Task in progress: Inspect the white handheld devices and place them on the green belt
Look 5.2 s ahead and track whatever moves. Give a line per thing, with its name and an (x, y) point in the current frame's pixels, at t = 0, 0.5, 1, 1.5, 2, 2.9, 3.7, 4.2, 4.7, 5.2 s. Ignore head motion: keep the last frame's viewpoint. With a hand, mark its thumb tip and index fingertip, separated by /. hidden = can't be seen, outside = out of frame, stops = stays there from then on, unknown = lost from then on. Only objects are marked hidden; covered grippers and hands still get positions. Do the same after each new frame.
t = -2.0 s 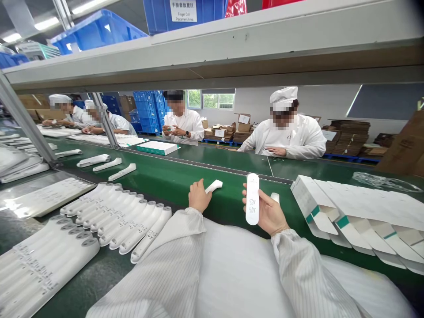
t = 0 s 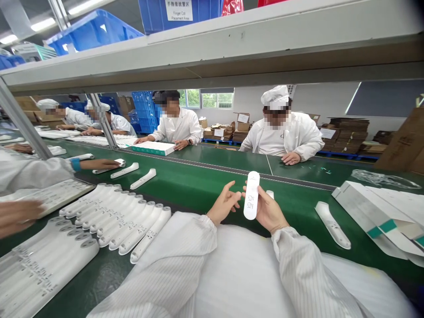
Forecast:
white handheld thermometer: (251, 195) (253, 199) (251, 202) (254, 202) (351, 231) stops
left hand: (241, 193)/(235, 183) (234, 191)/(237, 195) (237, 198)/(238, 199) (236, 200)/(238, 199) (236, 204)/(241, 205) stops
right hand: (256, 186)/(249, 184) (256, 187)/(246, 187) (247, 202)/(255, 191) (249, 200)/(248, 192) (228, 220)/(230, 228) (228, 220)/(231, 229) (228, 219)/(231, 228) (228, 219)/(231, 225) (232, 222)/(234, 225) (232, 222)/(233, 228)

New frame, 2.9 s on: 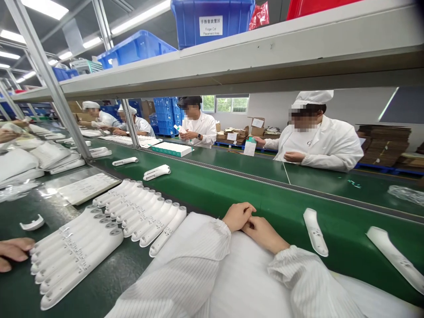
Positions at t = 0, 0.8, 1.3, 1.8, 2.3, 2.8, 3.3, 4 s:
white handheld thermometer: (158, 174) (158, 174) (158, 174) (158, 174) (158, 174) (158, 174) (158, 174) (227, 190)
left hand: (251, 210)/(257, 213) (251, 209)/(257, 213) (251, 208)/(257, 213) (251, 208)/(257, 213) (251, 210)/(257, 214) (252, 209)/(257, 213) (250, 208)/(254, 208) (222, 193)/(222, 197)
right hand: (242, 226)/(246, 235) (243, 225)/(245, 234) (243, 225)/(246, 232) (247, 229)/(248, 232) (247, 228)/(248, 234) (245, 228)/(248, 234) (246, 230)/(246, 233) (247, 225)/(247, 226)

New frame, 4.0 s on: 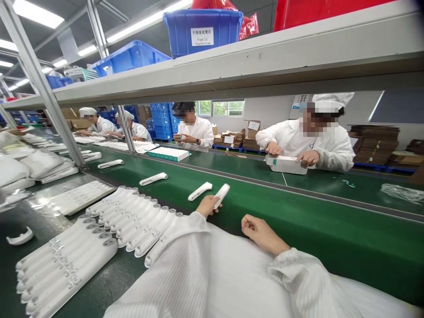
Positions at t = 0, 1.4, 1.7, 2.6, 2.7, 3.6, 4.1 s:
white handheld thermometer: (221, 195) (266, 205) (268, 207) (266, 212) (267, 212) (416, 266) (416, 266)
white handheld thermometer: (200, 191) (200, 191) (200, 191) (243, 195) (247, 193) (262, 204) (264, 210)
white handheld thermometer: (153, 178) (153, 178) (153, 178) (153, 178) (153, 178) (153, 178) (209, 192)
left hand: (219, 197)/(220, 202) (264, 223)/(260, 198) (248, 204)/(246, 193) (245, 208)/(246, 198) (248, 210)/(247, 197) (266, 231)/(258, 196) (207, 195)/(203, 185)
right hand: (244, 229)/(245, 231) (269, 199)/(262, 201) (267, 199)/(260, 198) (262, 203)/(260, 202) (258, 208)/(266, 201) (266, 198)/(259, 199) (267, 200)/(258, 196)

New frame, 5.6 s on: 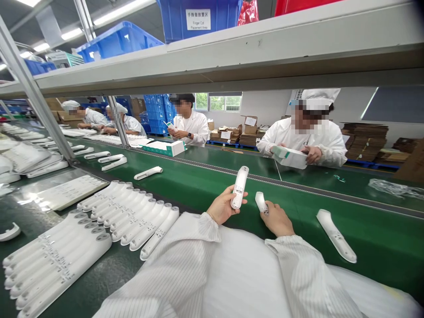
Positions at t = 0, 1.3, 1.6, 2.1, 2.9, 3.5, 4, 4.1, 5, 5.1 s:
white handheld thermometer: (239, 187) (262, 197) (264, 202) (262, 208) (400, 252) stops
white handheld thermometer: (148, 173) (148, 173) (148, 173) (148, 173) (148, 173) (148, 173) (200, 186) (213, 186) (252, 182) (258, 185)
left hand: (238, 193)/(240, 185) (248, 196)/(246, 188) (235, 190)/(239, 194) (241, 198)/(243, 199) (240, 203)/(244, 205) (231, 201)/(233, 192) (206, 192)/(207, 193) (212, 189)/(216, 193) (239, 193)/(242, 189) (245, 197)/(248, 191)
right hand: (263, 210)/(265, 203) (263, 192)/(254, 192) (263, 194)/(253, 191) (253, 201)/(260, 194) (241, 214)/(238, 218) (240, 219)/(236, 223) (240, 218)/(236, 221) (240, 217)/(236, 220) (267, 193)/(265, 191) (265, 193)/(261, 190)

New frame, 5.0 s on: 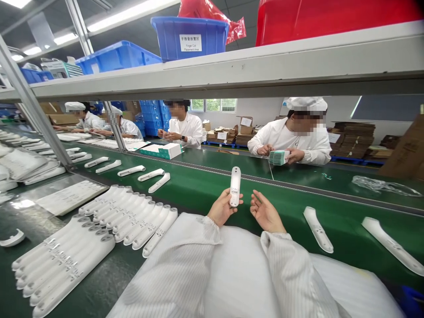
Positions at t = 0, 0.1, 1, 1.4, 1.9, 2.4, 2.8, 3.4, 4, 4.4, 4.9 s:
white handheld thermometer: (235, 186) (239, 189) (242, 196) (247, 198) (249, 202) (250, 205) (265, 200) (257, 206) (386, 242) stops
white handheld thermometer: (151, 174) (151, 174) (151, 174) (151, 174) (151, 174) (151, 174) (151, 174) (151, 174) (199, 187) (213, 192) (246, 193)
left hand: (233, 194)/(235, 190) (238, 197)/(240, 192) (245, 209)/(247, 194) (252, 217)/(247, 194) (229, 193)/(234, 197) (234, 198)/(237, 201) (237, 203)/(239, 204) (239, 204)/(241, 205) (200, 190)/(195, 181) (212, 196)/(214, 198) (244, 206)/(248, 200)
right hand: (258, 193)/(256, 191) (256, 193)/(252, 190) (251, 197)/(248, 192) (255, 194)/(250, 197) (255, 196)/(248, 193) (248, 199)/(249, 196) (265, 204)/(267, 201) (254, 205)/(255, 197) (241, 208)/(238, 210) (241, 208)/(237, 210) (252, 197)/(247, 198)

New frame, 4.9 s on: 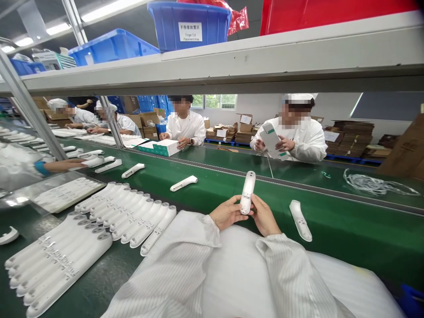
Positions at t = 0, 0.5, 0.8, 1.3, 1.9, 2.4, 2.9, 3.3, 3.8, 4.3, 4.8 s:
white handheld thermometer: (247, 192) (246, 194) (245, 196) (250, 197) (251, 201) (253, 202) (253, 207) (260, 208) (276, 212) stops
white handheld thermometer: (184, 183) (184, 183) (184, 183) (184, 183) (215, 190) (236, 192) (246, 193) (248, 194) (250, 200) (249, 201) (250, 208)
left hand: (244, 205)/(248, 198) (246, 208)/(250, 197) (245, 208)/(250, 197) (251, 218)/(247, 194) (211, 197)/(209, 193) (234, 197)/(237, 197) (243, 207)/(247, 197) (247, 215)/(247, 195) (235, 194)/(238, 197) (239, 199)/(239, 202) (239, 205)/(239, 204)
right hand: (252, 195)/(246, 196) (252, 197)/(248, 191) (252, 196)/(248, 192) (253, 195)/(251, 196) (256, 195)/(248, 191) (256, 194)/(250, 195) (253, 213)/(254, 202) (253, 195)/(252, 195) (254, 195)/(247, 191) (252, 195)/(247, 195) (248, 210)/(250, 202)

